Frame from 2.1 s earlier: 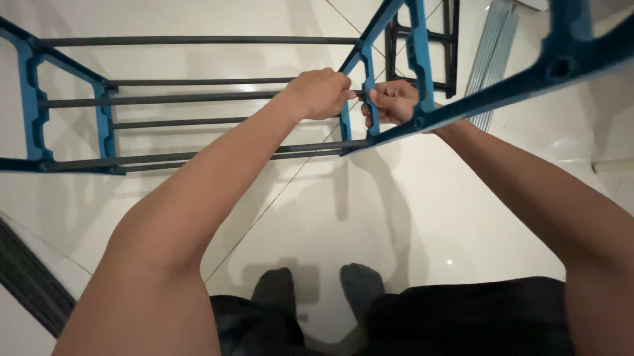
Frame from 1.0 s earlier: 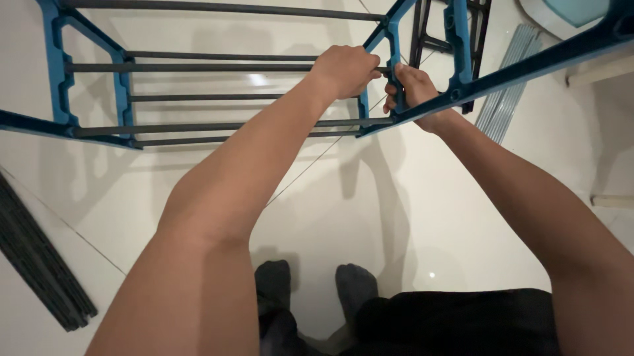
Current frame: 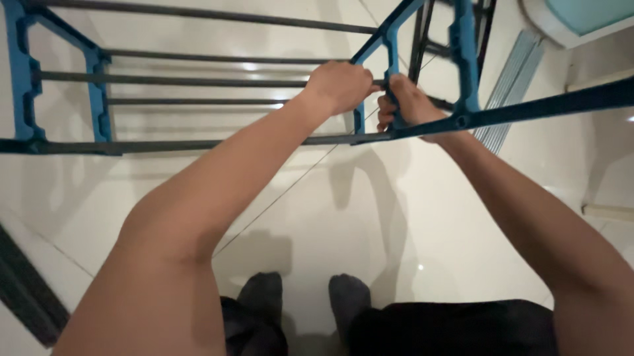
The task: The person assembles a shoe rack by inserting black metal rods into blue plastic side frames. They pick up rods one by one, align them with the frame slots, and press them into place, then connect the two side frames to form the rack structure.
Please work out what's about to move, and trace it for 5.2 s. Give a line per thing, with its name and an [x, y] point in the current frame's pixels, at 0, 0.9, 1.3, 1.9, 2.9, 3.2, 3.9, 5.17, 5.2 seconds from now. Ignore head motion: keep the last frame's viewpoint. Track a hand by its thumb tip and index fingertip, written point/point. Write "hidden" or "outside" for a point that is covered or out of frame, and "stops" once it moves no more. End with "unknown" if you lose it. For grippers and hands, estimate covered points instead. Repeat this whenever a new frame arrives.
blue plastic side frame: [393, 81] [394, 79] [398, 80] [396, 76] [396, 72] [399, 63] [394, 35] stops
blue plastic side frame: [25, 75] [25, 75] [25, 75] [25, 75] [25, 75] [25, 75] [25, 75] [122, 90] [122, 88]
black metal rod: [210, 81] [233, 75] [233, 75] [233, 75] [233, 75] [233, 75] [233, 75] [277, 53] [278, 52]
black metal rod: [208, 15] [218, 11] [217, 3] [218, 4] [224, 10] [234, 4] stops
left hand: [378, 88]/[358, 89] [361, 28]/[367, 20] [355, 18]/[361, 16] [361, 23]/[364, 23] [372, 25]/[367, 19] [343, 33]/[341, 21] outside [131, 84]/[131, 90] [130, 84]/[130, 90]
right hand: [393, 72]/[391, 95] [386, 25]/[387, 22] [394, 21]/[396, 30] [402, 22]/[393, 33] [398, 22]/[394, 28] [411, 23]/[402, 27] [296, 159]/[304, 159] [145, 103]/[153, 94] [144, 103]/[155, 94]

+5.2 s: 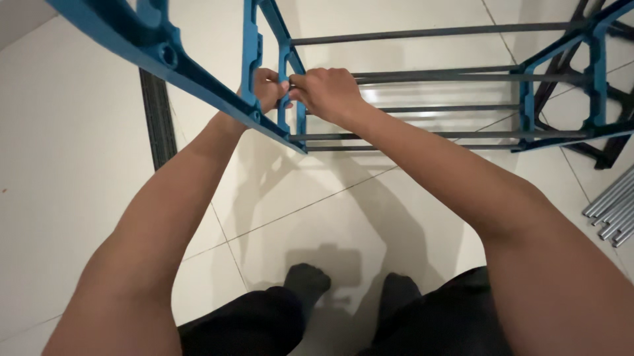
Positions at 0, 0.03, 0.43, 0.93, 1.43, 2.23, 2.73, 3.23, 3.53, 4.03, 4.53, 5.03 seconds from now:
blue plastic side frame: [597, 79] [597, 79] [597, 79] [597, 79] [597, 79] [597, 79] [597, 79] [597, 79] [597, 79] [597, 79] outside [584, 142]
blue plastic side frame: [282, 83] [283, 82] [280, 84] [281, 91] [281, 97] [301, 96] [319, 85] [310, 91] [270, 48] stops
black metal rod: [436, 77] [436, 77] [438, 81] [432, 83] [430, 89] [460, 93] [473, 91] [461, 82] [432, 85] [446, 88] [403, 77] [370, 85]
left hand: [285, 77]/[281, 82] [284, 78]/[280, 82] [284, 77]/[280, 82] [286, 82]/[280, 91] [290, 90]/[285, 107] [277, 54]/[291, 58] [295, 51]/[302, 42] [285, 36]/[288, 36] [270, 86]/[265, 92] [367, 189]/[353, 191] [436, 111]/[443, 85] [498, 108]/[467, 112]
right hand: [291, 97]/[299, 89] [291, 96]/[301, 90] [293, 97]/[303, 92] [339, 89]/[348, 95] [334, 99]/[342, 100] [344, 102]/[349, 103] [354, 103]/[364, 104] [360, 87]/[368, 81] [446, 82]/[452, 72] [592, 169]/[592, 168] [624, 101]/[565, 115] [580, 95]/[543, 115]

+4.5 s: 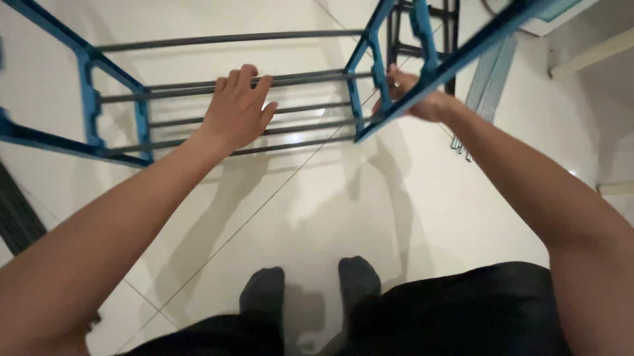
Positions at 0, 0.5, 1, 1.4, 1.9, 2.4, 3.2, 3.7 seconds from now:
blue plastic side frame: [380, 74] [363, 99] [367, 96] [361, 99] [363, 103] [362, 99] [386, 54] [380, 49]
blue plastic side frame: [90, 100] [90, 100] [90, 100] [90, 100] [90, 100] [65, 81] [89, 70] [87, 75]
black metal rod: [238, 87] [215, 101] [206, 99] [208, 98] [243, 99] stops
left hand: [272, 108]/[267, 85] [321, 93]/[305, 102] [331, 104]/[310, 114] [333, 108]/[316, 108] [181, 76]/[181, 71] [131, 86]/[88, 85] [173, 77]/[130, 90] [161, 80]/[130, 89]
right hand: [394, 64]/[374, 85] [377, 68]/[360, 89] [376, 70]/[371, 88] [376, 71]/[365, 89] [385, 68]/[360, 93] [383, 70]/[367, 92] [395, 47]/[379, 59] [388, 47]/[378, 60]

